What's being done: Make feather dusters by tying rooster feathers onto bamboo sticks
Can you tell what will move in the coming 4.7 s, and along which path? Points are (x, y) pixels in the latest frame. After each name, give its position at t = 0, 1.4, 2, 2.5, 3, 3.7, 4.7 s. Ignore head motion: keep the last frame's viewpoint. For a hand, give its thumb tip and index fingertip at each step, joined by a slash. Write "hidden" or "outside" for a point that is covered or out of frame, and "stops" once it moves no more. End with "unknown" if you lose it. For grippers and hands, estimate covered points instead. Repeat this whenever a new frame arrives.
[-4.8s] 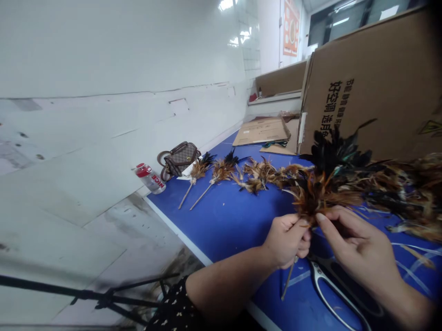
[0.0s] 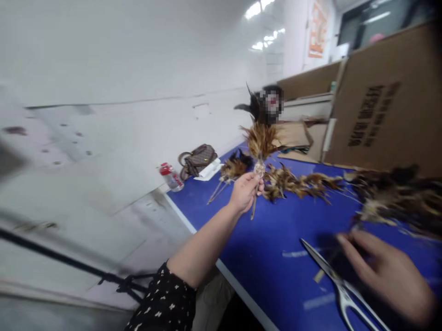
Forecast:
brown and black feather duster on a bamboo stick: (261, 147) (229, 94) (233, 93) (228, 99) (237, 100) (293, 88) (355, 113)
small heap of loose brown feathers: (290, 183) (262, 169) (281, 181) (264, 183) (264, 183) (300, 208) (340, 218)
left hand: (263, 175)/(260, 179) (232, 125)/(233, 127) (236, 124)/(237, 129) (232, 126)/(234, 130) (239, 127)/(240, 130) (285, 133)/(281, 141) (336, 158)/(316, 160)
right hand: (348, 240)/(345, 241) (254, 187)/(256, 176) (284, 185)/(283, 179) (257, 178)/(261, 169) (263, 173)/(266, 168) (302, 189)/(301, 188) (375, 164)/(378, 167)

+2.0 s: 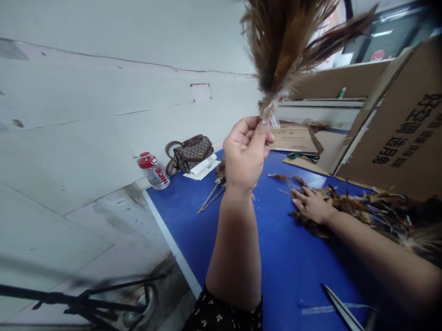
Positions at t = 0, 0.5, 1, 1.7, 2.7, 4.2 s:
brown and black feather duster on a bamboo stick: (285, 51) (270, 62) (283, 70) outside outside outside
small heap of loose brown feathers: (314, 210) (308, 224) (308, 224) (348, 262) outside outside
left hand: (270, 115)/(269, 123) (262, 116)/(262, 124) (271, 120)/(272, 126) (369, 145)/(355, 158) outside/(402, 198) outside/(434, 222)
right hand: (294, 199)/(292, 192) (264, 188)/(269, 177) (268, 180)/(270, 175) (325, 214)/(319, 210) outside outside

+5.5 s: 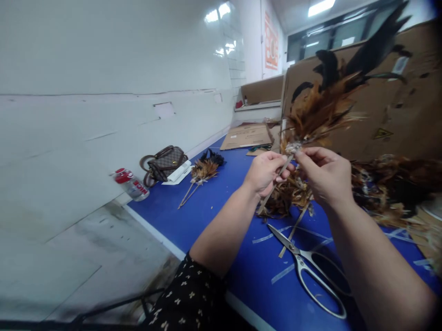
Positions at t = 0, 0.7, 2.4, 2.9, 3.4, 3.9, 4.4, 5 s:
brown and black feather duster on a bamboo stick: (314, 112) (281, 102) (313, 108) (318, 129) (302, 123) (296, 116) (317, 129) (321, 129)
left hand: (295, 155)/(286, 161) (269, 139)/(268, 152) (292, 164)/(286, 163) (297, 161)/(289, 165) (291, 170)/(289, 163) (285, 169)/(285, 159) (298, 174)/(299, 173) (296, 173)/(296, 169)
right hand: (293, 152)/(296, 154) (255, 208)/(252, 211) (294, 160)/(293, 156) (288, 173)/(299, 167) (283, 178)/(285, 158) (297, 160)/(296, 161) (305, 170)/(304, 171) (309, 160)/(313, 159)

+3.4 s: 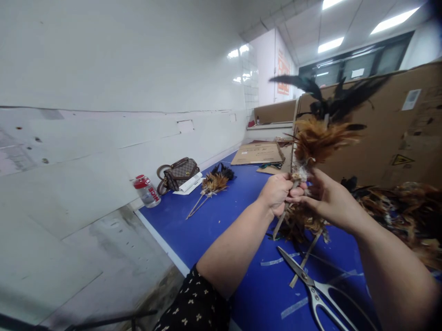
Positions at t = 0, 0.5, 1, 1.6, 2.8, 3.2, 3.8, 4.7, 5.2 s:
brown and black feather duster on a bamboo stick: (314, 145) (309, 140) (329, 152) (334, 152) (340, 165) (338, 158) (341, 158) (353, 158) (352, 160)
left hand: (304, 189)/(302, 183) (298, 188)/(298, 178) (312, 194)/(313, 193) (310, 193)/(309, 189) (312, 196)/(310, 197) (310, 196)/(312, 196) (320, 193)/(315, 192) (326, 197)/(324, 197) (328, 197)/(322, 200)
right hand: (295, 197)/(298, 177) (311, 180)/(309, 181) (319, 191)/(317, 191) (322, 181)/(327, 181) (319, 189)/(318, 186) (317, 185)/(320, 185) (317, 184)/(323, 183) unknown

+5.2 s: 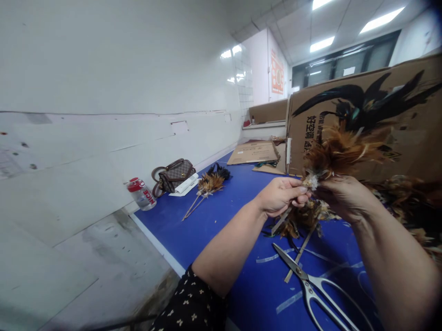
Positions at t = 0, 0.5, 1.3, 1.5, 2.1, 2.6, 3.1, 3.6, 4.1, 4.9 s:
brown and black feather duster on a bamboo stick: (337, 154) (325, 153) (312, 157) (302, 152) (260, 169) (271, 174) (274, 180) (271, 186) (262, 191) (248, 189)
left hand: (316, 191)/(311, 195) (313, 187)/(310, 192) (297, 186)/(296, 193) (289, 183)/(289, 188) (264, 189)/(265, 195) (276, 198)/(278, 202) (279, 201)/(278, 205) (269, 210)/(271, 219) (263, 216)/(265, 221) (256, 210)/(258, 216)

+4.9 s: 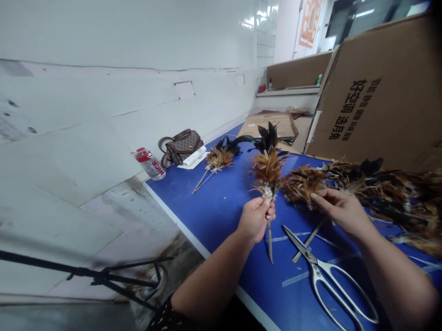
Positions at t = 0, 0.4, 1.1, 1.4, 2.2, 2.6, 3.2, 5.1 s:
brown and black feather duster on a bamboo stick: (267, 173) (280, 176) (302, 179) (301, 179) (288, 174) (296, 178) (296, 179) (299, 188)
tuft of golden-brown feathers: (314, 188) (304, 195) (304, 193) (301, 193) hidden hidden hidden hidden
left hand: (276, 199)/(275, 202) (286, 202)/(282, 210) (297, 212)/(295, 221) (293, 210)/(294, 222) (282, 199)/(282, 212) (284, 199)/(283, 217) (286, 201)/(284, 221) (296, 214)/(290, 222)
right hand: (311, 196)/(313, 201) (303, 202)/(302, 207) (298, 198)/(310, 210) (297, 200)/(309, 212) (294, 199)/(295, 203) (289, 203)/(287, 197) (289, 210)/(284, 208) (290, 200)/(305, 214)

